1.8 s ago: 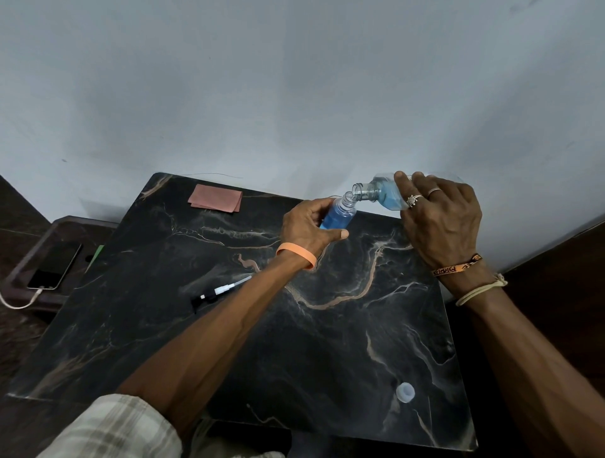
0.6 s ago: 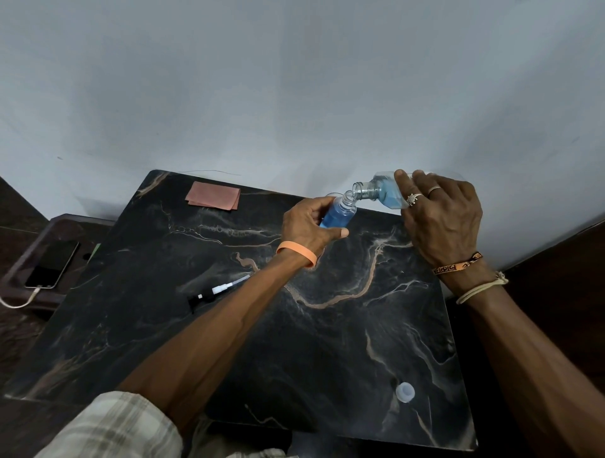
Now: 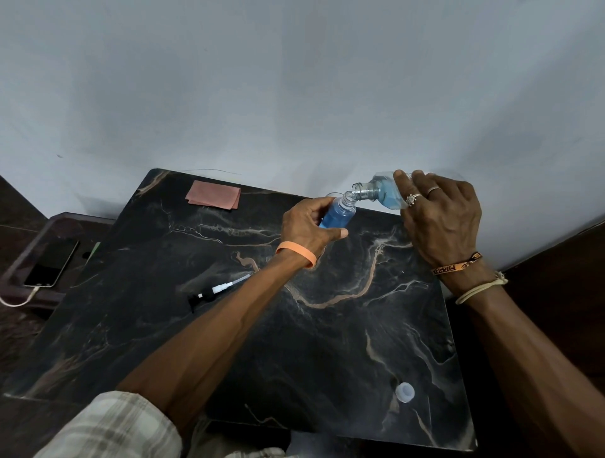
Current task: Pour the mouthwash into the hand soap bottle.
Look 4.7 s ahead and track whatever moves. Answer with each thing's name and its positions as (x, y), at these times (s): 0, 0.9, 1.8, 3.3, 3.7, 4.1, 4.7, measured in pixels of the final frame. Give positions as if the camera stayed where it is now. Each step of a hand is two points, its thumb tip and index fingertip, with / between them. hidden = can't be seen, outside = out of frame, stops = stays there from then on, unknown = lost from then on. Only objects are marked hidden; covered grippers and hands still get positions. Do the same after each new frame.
small clear hand soap bottle: (337, 214) (336, 216) (336, 215) (334, 217) (336, 216) (336, 218) (332, 231)
clear mouthwash bottle: (401, 190) (399, 190) (399, 190) (397, 191) (399, 191) (398, 199) (368, 235)
left hand: (347, 231)/(332, 201) (346, 232)/(331, 202) (346, 231)/(331, 201) (344, 234)/(328, 203) (346, 233)/(330, 203) (346, 234)/(331, 205) (340, 249)/(328, 220)
right hand: (413, 196)/(408, 170) (413, 198)/(406, 171) (414, 199)/(405, 171) (412, 199)/(403, 172) (414, 199)/(403, 172) (406, 206)/(401, 179) (360, 242)/(371, 221)

